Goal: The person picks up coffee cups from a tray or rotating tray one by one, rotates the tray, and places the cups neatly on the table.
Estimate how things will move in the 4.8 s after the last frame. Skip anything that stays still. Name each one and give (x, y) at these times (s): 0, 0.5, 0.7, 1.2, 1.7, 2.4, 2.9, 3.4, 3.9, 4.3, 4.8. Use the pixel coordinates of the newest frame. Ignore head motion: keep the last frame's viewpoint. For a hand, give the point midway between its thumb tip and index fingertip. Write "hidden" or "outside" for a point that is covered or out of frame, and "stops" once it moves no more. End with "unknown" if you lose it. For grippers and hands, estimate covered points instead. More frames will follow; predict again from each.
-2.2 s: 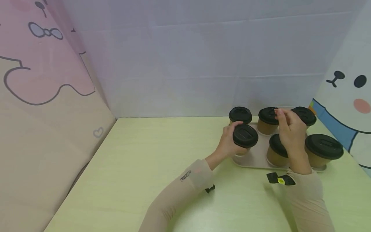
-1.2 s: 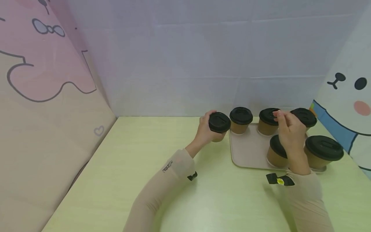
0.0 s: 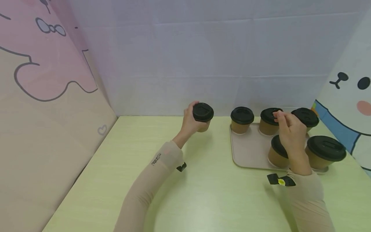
brown paper cup with black lid: (203, 117) (194, 115) (190, 115) (185, 117) (180, 119) (172, 120) (167, 121) (165, 122) stops
left hand: (203, 113) (194, 111) (190, 111) unknown

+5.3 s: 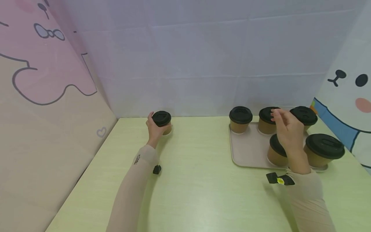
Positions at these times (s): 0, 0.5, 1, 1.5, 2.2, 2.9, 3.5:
left hand: (161, 118) (161, 116) (160, 110) (159, 108) (144, 107) (147, 111) (150, 116)
right hand: (273, 110) (272, 111) (271, 111) (270, 111) (269, 111) (269, 111) (266, 112)

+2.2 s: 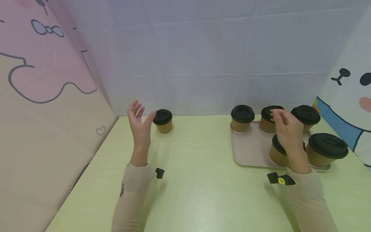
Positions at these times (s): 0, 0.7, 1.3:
left hand: (145, 106) (148, 110) (151, 115)

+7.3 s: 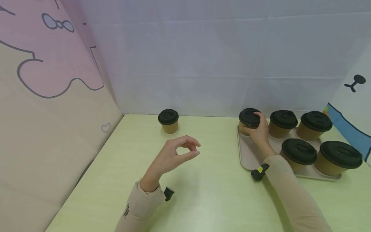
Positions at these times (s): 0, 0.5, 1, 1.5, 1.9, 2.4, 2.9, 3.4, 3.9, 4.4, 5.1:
brown paper cup with black lid: (249, 121) (249, 121) (249, 122) (250, 121) (250, 120) (248, 119) (243, 117) (236, 115) (230, 114) (222, 115) (215, 117)
left hand: (198, 151) (199, 151) (198, 151) (199, 152) (198, 152) (198, 153) (199, 154) (200, 158) (200, 159) (201, 162) (204, 168)

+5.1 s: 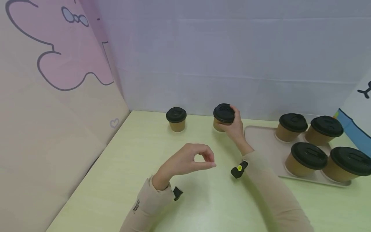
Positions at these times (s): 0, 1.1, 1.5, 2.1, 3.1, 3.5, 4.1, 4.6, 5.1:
brown paper cup with black lid: (223, 117) (213, 119) (212, 119) (209, 119) (205, 120) (204, 120) stops
left hand: (213, 165) (215, 171) (216, 174) (215, 177) (215, 178) stops
right hand: (223, 115) (213, 116) (212, 117) (209, 117) (206, 117) (204, 117) stops

